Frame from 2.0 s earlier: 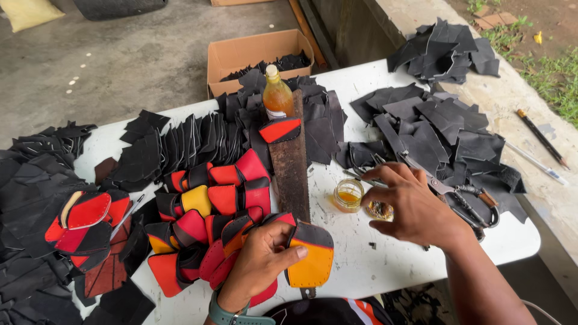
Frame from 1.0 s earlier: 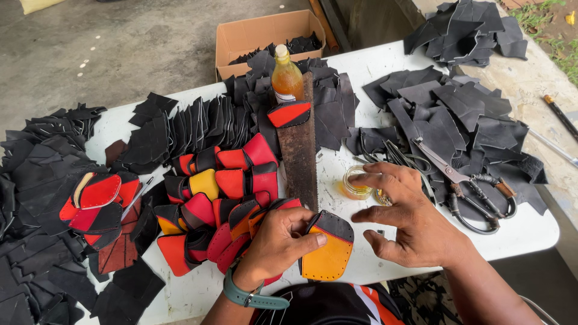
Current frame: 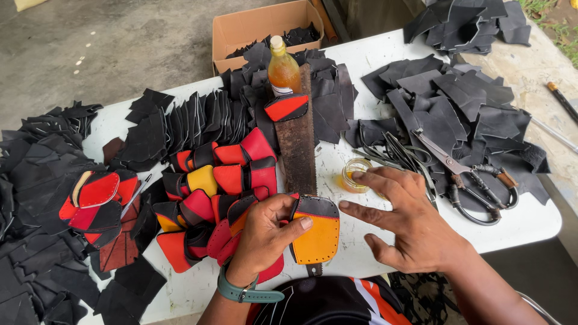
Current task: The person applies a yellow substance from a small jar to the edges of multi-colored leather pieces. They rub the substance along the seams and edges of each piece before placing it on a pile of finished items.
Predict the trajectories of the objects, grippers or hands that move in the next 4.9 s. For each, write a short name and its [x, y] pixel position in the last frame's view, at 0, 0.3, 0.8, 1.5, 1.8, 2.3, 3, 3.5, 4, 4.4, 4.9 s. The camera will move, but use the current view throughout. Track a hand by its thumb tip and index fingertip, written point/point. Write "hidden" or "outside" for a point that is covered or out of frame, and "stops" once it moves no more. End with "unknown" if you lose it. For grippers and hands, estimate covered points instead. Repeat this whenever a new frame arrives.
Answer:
yellow and black leather piece: [315, 231] [311, 219] [309, 218] [328, 236] [328, 235] [312, 213] [297, 205] [302, 205] [293, 194] [290, 190] [291, 189]
left hand: [308, 221]/[308, 212] [302, 209]/[300, 202] [302, 220]/[302, 203] [322, 235]/[327, 215] [322, 233]/[325, 215] [305, 214]/[298, 204] [293, 212]/[286, 196] [298, 211]/[289, 198] [290, 202]/[281, 183] [289, 197]/[280, 181] [290, 197]/[280, 182]
right hand: [370, 241]/[343, 208] [360, 237]/[337, 202] [366, 201]/[353, 182] [383, 230]/[349, 209] [374, 232]/[337, 208] [368, 233]/[331, 197] [366, 194]/[355, 177] [353, 229]/[323, 191] [352, 241]/[326, 204] [340, 236]/[323, 198] [343, 239]/[315, 220]

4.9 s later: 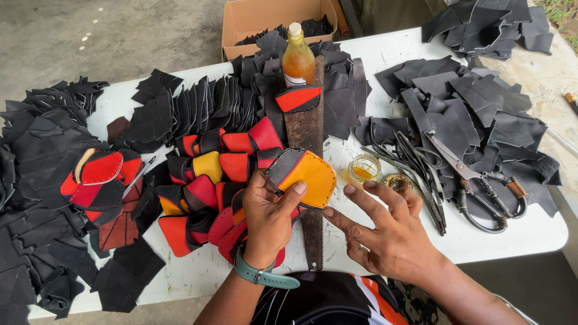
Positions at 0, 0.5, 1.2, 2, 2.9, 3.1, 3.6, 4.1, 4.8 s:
yellow and black leather piece: [303, 178] [315, 211] [308, 192] [313, 175] [323, 239] [307, 172] [310, 113] [311, 105] [305, 106]
left hand: [301, 186]/[292, 170] [308, 205]/[313, 192] [301, 189]/[295, 183] [302, 176]/[311, 172] [318, 219]/[333, 207] [290, 180]/[293, 159] [304, 103]/[304, 103] [302, 97]/[305, 95] [299, 216]/[289, 198]
right hand: [353, 233]/[326, 211] [378, 228]/[364, 194] [364, 224]/[344, 196] [348, 226]/[325, 203] [370, 230]/[347, 208] [402, 192]/[417, 142] [421, 191]/[460, 138] [413, 195]/[431, 147] [378, 192]/[364, 163]

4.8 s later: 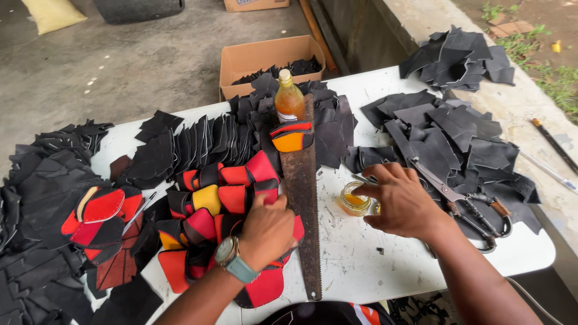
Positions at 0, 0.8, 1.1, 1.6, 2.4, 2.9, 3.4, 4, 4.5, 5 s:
crimson and black leather piece: [295, 231] [306, 191] [303, 178] [315, 185] [337, 238] [327, 236] [328, 239] [325, 244] [321, 252] [314, 233]
left hand: [293, 246]/[282, 229] [303, 191]/[298, 147] [303, 181]/[292, 134] [310, 190]/[312, 177] [329, 244]/[332, 234] [318, 242]/[319, 229] [317, 246]/[318, 234] [310, 242]/[315, 234] [314, 253]/[317, 244] [310, 234]/[317, 216]
right hand: [367, 220]/[352, 192] [382, 226]/[362, 202] [382, 229]/[362, 205] [420, 214]/[414, 181] [362, 255]/[342, 218] [368, 286]/[359, 260] [360, 282]/[343, 252] [347, 277]/[333, 235] [350, 289]/[334, 245] [367, 273]/[345, 231]

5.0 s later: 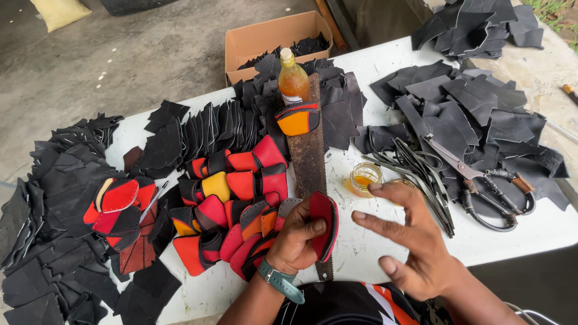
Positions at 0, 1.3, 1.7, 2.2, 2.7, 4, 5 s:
crimson and black leather piece: [322, 226] [308, 219] [311, 221] [307, 216] [309, 220] [309, 207] [312, 202]
left hand: [322, 224]/[328, 206] [310, 223]/[311, 195] [311, 225]/[314, 201] [306, 217]/[309, 200] [308, 220]/[313, 201] [306, 210]/[301, 196] [311, 204]/[311, 193]
right hand: [382, 264]/[357, 221] [374, 200]/[366, 185] [350, 243]/[332, 210] [342, 258]/[320, 219] [342, 243]/[331, 210] [380, 203]/[360, 189] [360, 257]/[337, 222]

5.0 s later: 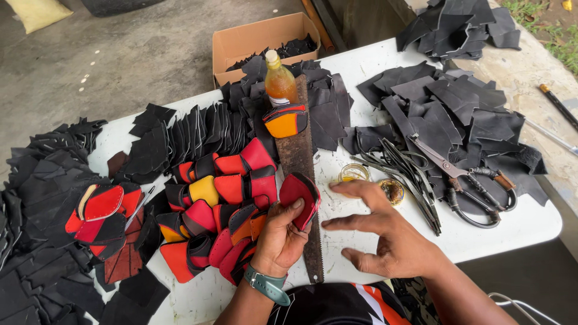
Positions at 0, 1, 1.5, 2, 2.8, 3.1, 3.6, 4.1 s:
crimson and black leather piece: [299, 200] [296, 192] [296, 191] [297, 193] [286, 196] [296, 201] [301, 196] [299, 196]
left hand: [298, 202]/[298, 192] [293, 198]/[283, 193] [296, 196]/[297, 195] [297, 197]/[296, 198] [286, 203]/[279, 195] [292, 205]/[282, 201] [295, 201]/[293, 197] [297, 200]/[294, 197]
right hand: [347, 254]/[323, 220] [360, 193]/[355, 178] [332, 226]/[307, 200] [334, 224]/[312, 208] [358, 197]/[349, 177] [357, 203]/[345, 188] [362, 226]/[346, 195] [336, 238]/[313, 217]

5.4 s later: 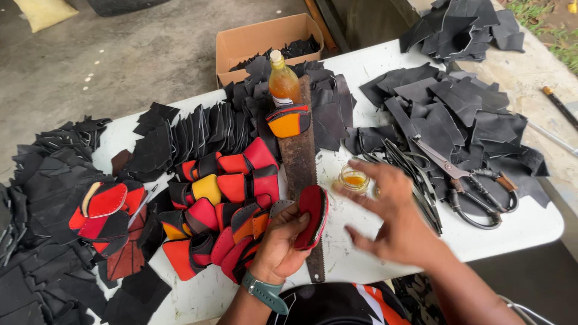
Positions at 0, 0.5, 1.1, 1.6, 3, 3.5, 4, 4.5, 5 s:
crimson and black leather piece: [312, 217] [317, 250] [338, 272] [339, 272] [323, 253] [305, 235] [308, 235] [309, 232] [301, 228]
left hand: [305, 214]/[313, 204] [308, 257]/[302, 245] [324, 276]/[324, 281] [324, 273]/[326, 279] [306, 257]/[314, 259] [300, 242]/[297, 241] [302, 242]/[301, 244] [304, 238]/[301, 240] [305, 236]/[296, 234]
right hand: [351, 235]/[337, 195] [368, 210]/[355, 188] [395, 249]/[364, 221] [370, 258]/[346, 235] [373, 250]/[351, 220] [357, 250]/[343, 215] [371, 192]/[357, 180] [374, 249]/[328, 205] [358, 267]/[321, 214]

